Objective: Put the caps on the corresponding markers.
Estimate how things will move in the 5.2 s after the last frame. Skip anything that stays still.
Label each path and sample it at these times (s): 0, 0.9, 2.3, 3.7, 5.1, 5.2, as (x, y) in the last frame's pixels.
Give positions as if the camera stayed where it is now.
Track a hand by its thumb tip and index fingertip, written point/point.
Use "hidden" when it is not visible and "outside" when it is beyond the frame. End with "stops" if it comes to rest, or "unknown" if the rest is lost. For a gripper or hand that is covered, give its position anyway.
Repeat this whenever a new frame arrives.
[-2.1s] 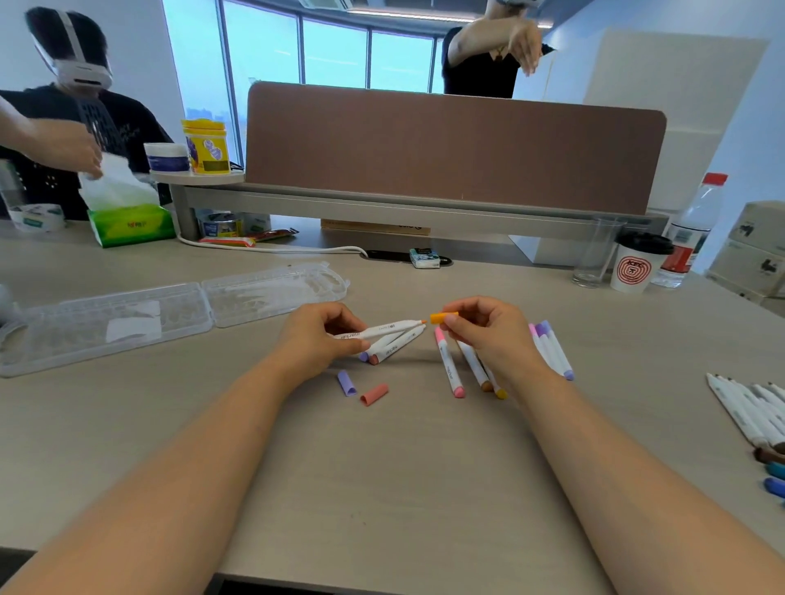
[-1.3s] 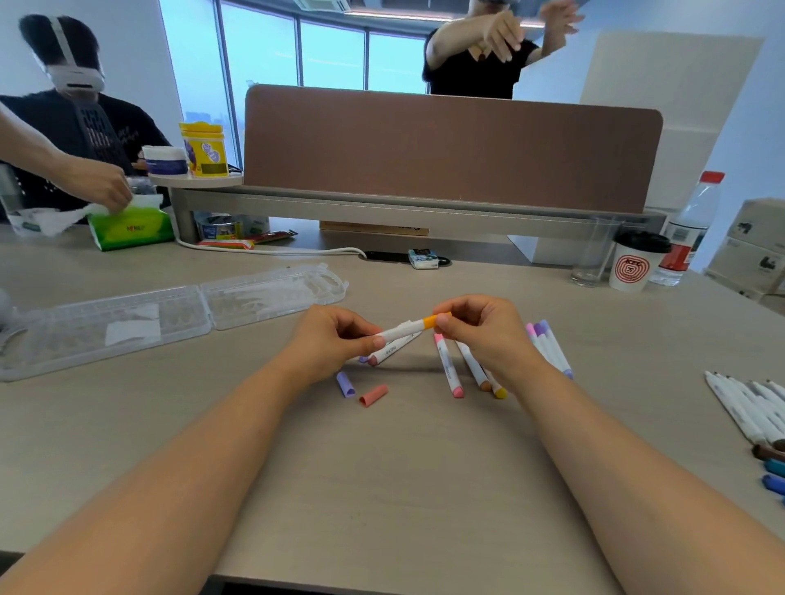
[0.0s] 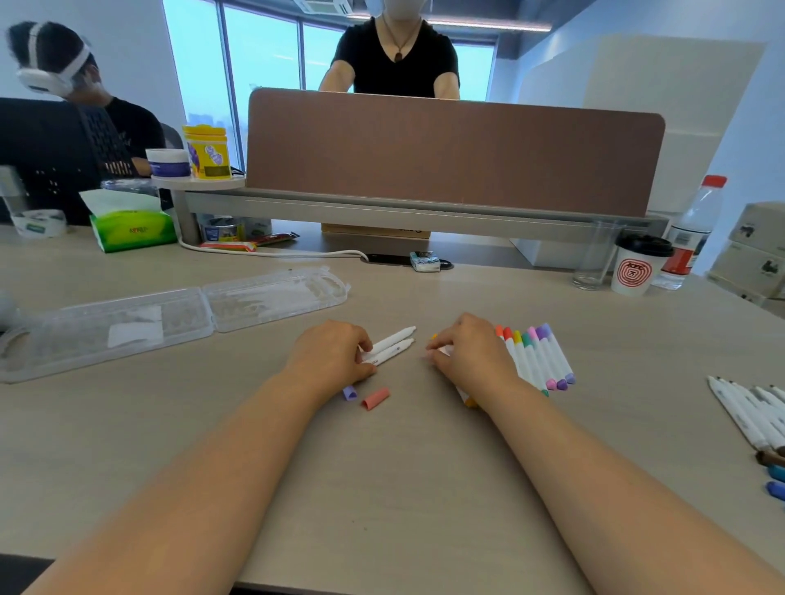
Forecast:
white marker with salmon end: (391, 352) (377, 331) (415, 323) hidden (444, 385) (444, 385)
salmon marker cap: (375, 399) (435, 334) (461, 296) hidden hidden hidden
white marker with lavender end: (390, 341) (390, 341) hidden (370, 356) (395, 312) (395, 315)
lavender marker cap: (350, 393) (350, 393) (350, 393) (328, 322) (353, 321) (354, 324)
left hand: (376, 361)/(371, 344) (348, 331)/(359, 331) (402, 343)/(412, 329) (330, 326)/(338, 320) (348, 324)/(356, 313) (348, 325)/(357, 316)
right hand: (427, 342)/(423, 340) (431, 331)/(439, 334) (422, 311)/(419, 306) (374, 346)/(374, 347) (402, 295)/(407, 312) (400, 299)/(408, 316)

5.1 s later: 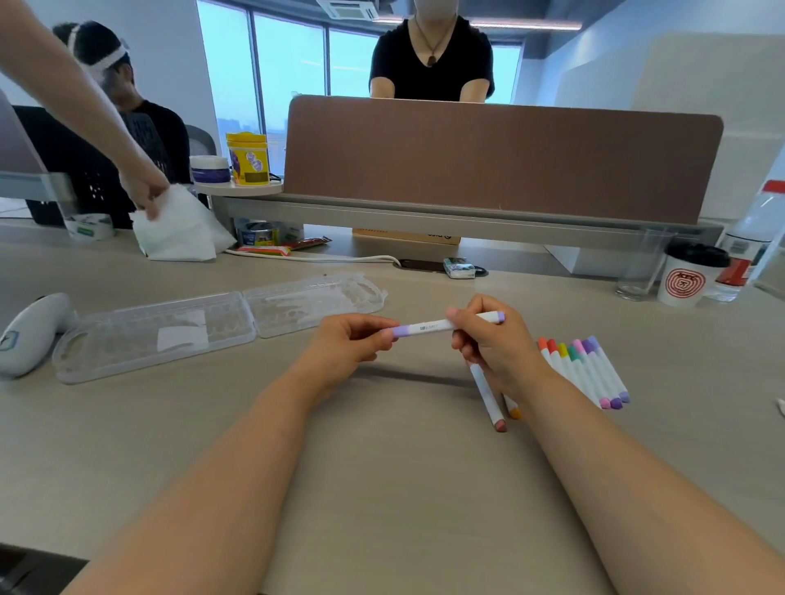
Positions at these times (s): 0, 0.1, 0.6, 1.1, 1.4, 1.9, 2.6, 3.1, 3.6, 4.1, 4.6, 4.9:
white marker with lavender end: (444, 324) (443, 326) (421, 355) (468, 400) (468, 383) stops
lavender marker cap: (397, 331) (397, 333) (390, 338) (418, 343) (435, 346) (464, 351) stops
left hand: (393, 334)/(401, 323) (393, 335)/(402, 326) (383, 330)/(380, 322) (419, 346)/(427, 349) (505, 361)/(509, 363) outside outside outside outside outside outside outside
right hand: (449, 306)/(455, 324) (447, 310)/(457, 328) (432, 366)/(433, 358) (464, 374)/(463, 374) (564, 375)/(571, 386) outside outside outside outside outside outside outside

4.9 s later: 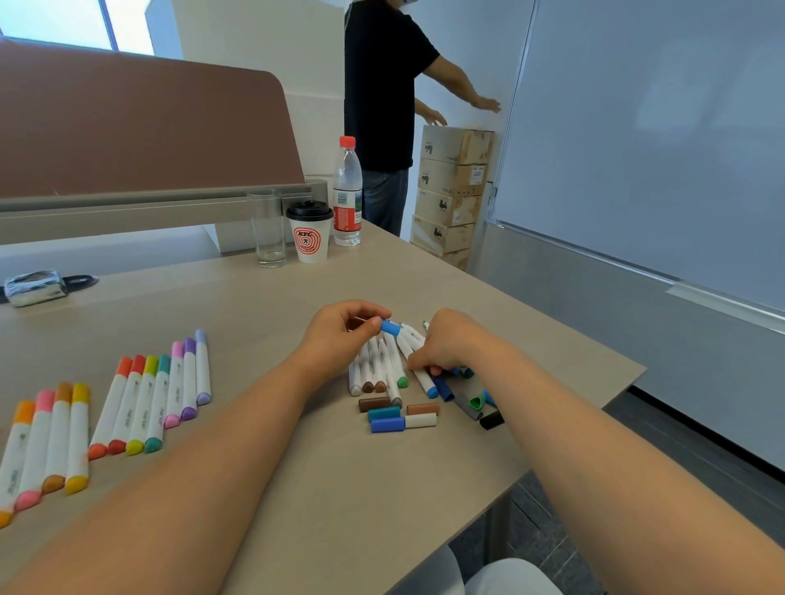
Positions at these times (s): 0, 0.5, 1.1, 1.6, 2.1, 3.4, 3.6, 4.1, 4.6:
white marker with blue end: (418, 369) (413, 311) (400, 315) (389, 336) (329, 352) (267, 363) stops
bright blue marker cap: (390, 328) (368, 309) (343, 301) (348, 300) (289, 307) (280, 347) stops
white marker with dark brown end: (365, 369) (365, 369) (365, 369) (365, 369) (365, 369) (365, 369) (334, 387) (329, 320) (333, 315)
dark brown marker cap: (374, 404) (374, 404) (374, 404) (374, 404) (374, 404) (374, 404) (367, 396) (378, 298) (386, 303)
white marker with pale grey end: (355, 373) (355, 373) (355, 373) (355, 373) (355, 373) (355, 373) (314, 394) (290, 362) (290, 362)
left hand: (378, 319)/(390, 311) (354, 305)/(363, 294) (328, 302)/(336, 288) (342, 287)/(349, 283) (302, 294)/(308, 293) (371, 352)/(366, 349) (358, 360)/(347, 349) (326, 330)/(331, 314) (330, 323)/(337, 309)
right hand: (413, 363)/(431, 365) (413, 311)/(413, 322) (409, 310)/(395, 312) (375, 323)/(369, 333) (316, 335)/(323, 344) (375, 396)/(374, 389) (369, 398)/(369, 385) (382, 301)/(378, 292) (391, 302)/(379, 293)

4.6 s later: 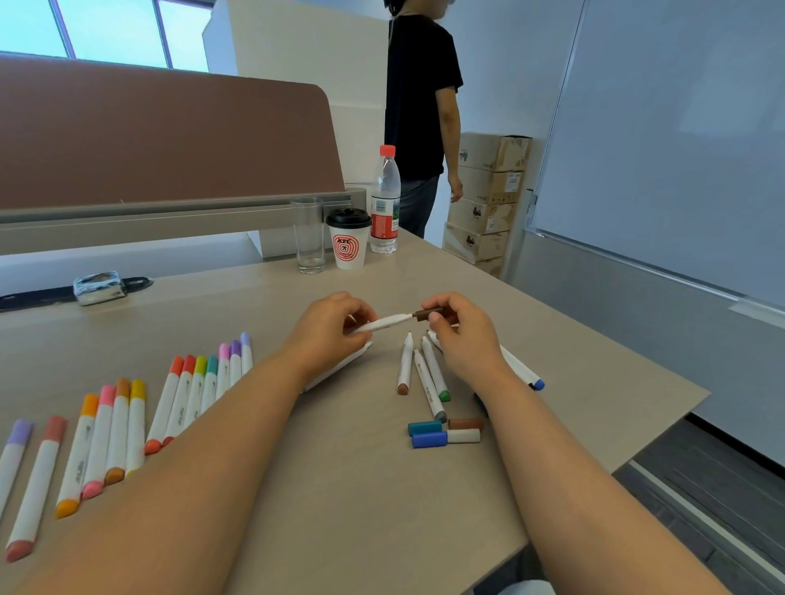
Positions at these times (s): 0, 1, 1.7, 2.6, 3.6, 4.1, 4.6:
white marker with dark brown end: (378, 324) (368, 350) hidden (348, 383) stops
dark brown marker cap: (428, 313) (402, 333) hidden (386, 356) stops
white marker with light brown end: (406, 363) (406, 363) (407, 385) (384, 319) (385, 327) (388, 336) (398, 336)
light brown marker cap: (465, 423) (465, 423) (459, 420) (441, 314) (437, 314) (428, 324) (440, 310)
left hand: (370, 331)/(378, 317) (380, 355)/(377, 350) (422, 355)/(421, 344) (359, 334)/(370, 316) (363, 339)/(374, 325) (373, 343)/(382, 332) (392, 344)/(400, 339)
right hand: (432, 311)/(420, 302) (410, 327)/(413, 306) (455, 420)/(449, 408) (443, 318)/(432, 307) (448, 310)/(437, 302) (429, 319)/(422, 311) (424, 313)/(432, 294)

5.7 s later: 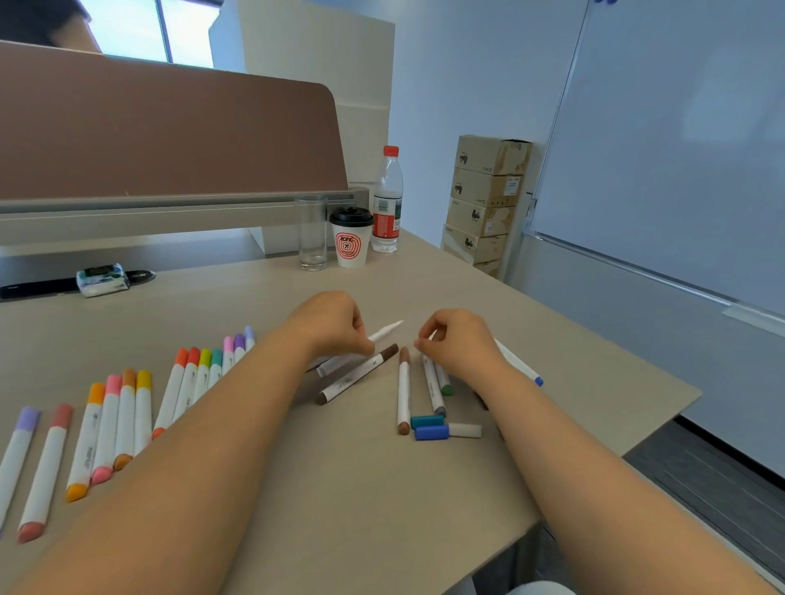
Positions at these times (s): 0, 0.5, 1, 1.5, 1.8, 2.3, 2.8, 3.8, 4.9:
white marker with pale grey end: (370, 340) (422, 360) (439, 348) (440, 348) (441, 349) (441, 346) (434, 348) (356, 376) hidden
pale grey marker cap: (465, 431) (461, 429) (483, 358) (500, 341) (486, 337) (485, 336) (465, 337) (385, 355) hidden
white marker with grey end: (433, 384) (433, 384) (433, 384) (433, 384) (433, 384) (433, 384) (433, 384) (433, 384) (419, 403)
left hand: (371, 346)/(360, 343) (421, 371)/(415, 361) (435, 359)/(434, 346) (436, 357)/(436, 342) (436, 357)/(436, 342) (436, 354)/(438, 342) (430, 352)/(433, 348) (368, 380)/(347, 368) (431, 387)/(425, 372)
right hand: (414, 336)/(417, 334) (461, 439)/(458, 420) (481, 362)/(469, 352) (492, 343)/(500, 334) (482, 337)/(487, 330) (482, 335)/(482, 328) (458, 334)/(454, 329) (426, 323)/(413, 318) (489, 369)/(494, 371)

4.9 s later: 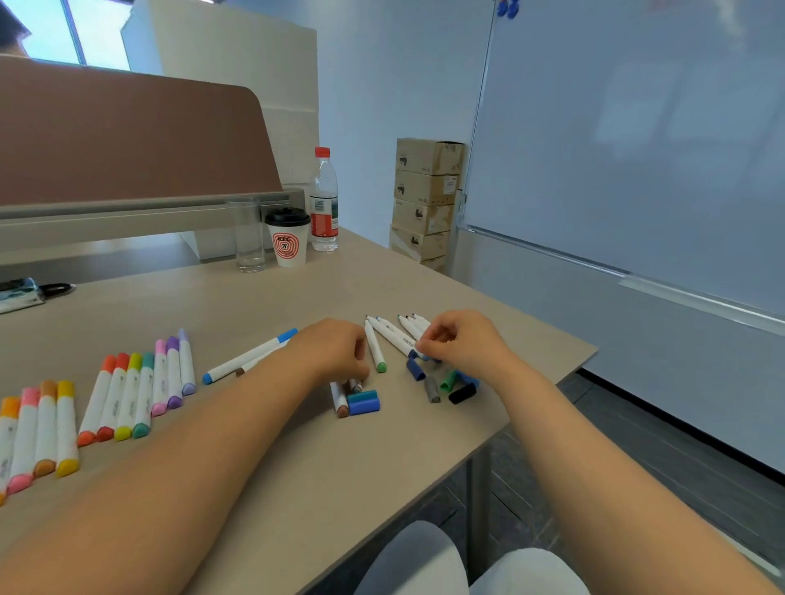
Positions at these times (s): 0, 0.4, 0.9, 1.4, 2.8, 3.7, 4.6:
white marker with grey end: (356, 383) (364, 340) (390, 327) (392, 326) (340, 376) (327, 392) hidden
grey marker cap: (432, 389) (441, 357) (452, 320) (437, 318) hidden hidden hidden
white marker with green end: (374, 346) (374, 346) (374, 346) (374, 346) (374, 346) (366, 335) (383, 327)
green marker cap: (449, 382) (449, 382) (449, 382) (449, 382) (449, 382) (440, 382) (439, 319)
left hand: (366, 367)/(360, 355) (362, 352)/(350, 351) (375, 332)/(380, 319) (375, 328)/(380, 317) (356, 350)/(354, 336) (365, 351)/(359, 345) (364, 330)/(376, 313)
right hand: (416, 344)/(420, 345) (411, 374)/(419, 367) (460, 312)/(458, 308) (444, 314)/(444, 300) (419, 313)/(414, 307) (425, 367)/(438, 365) (448, 318)/(444, 310)

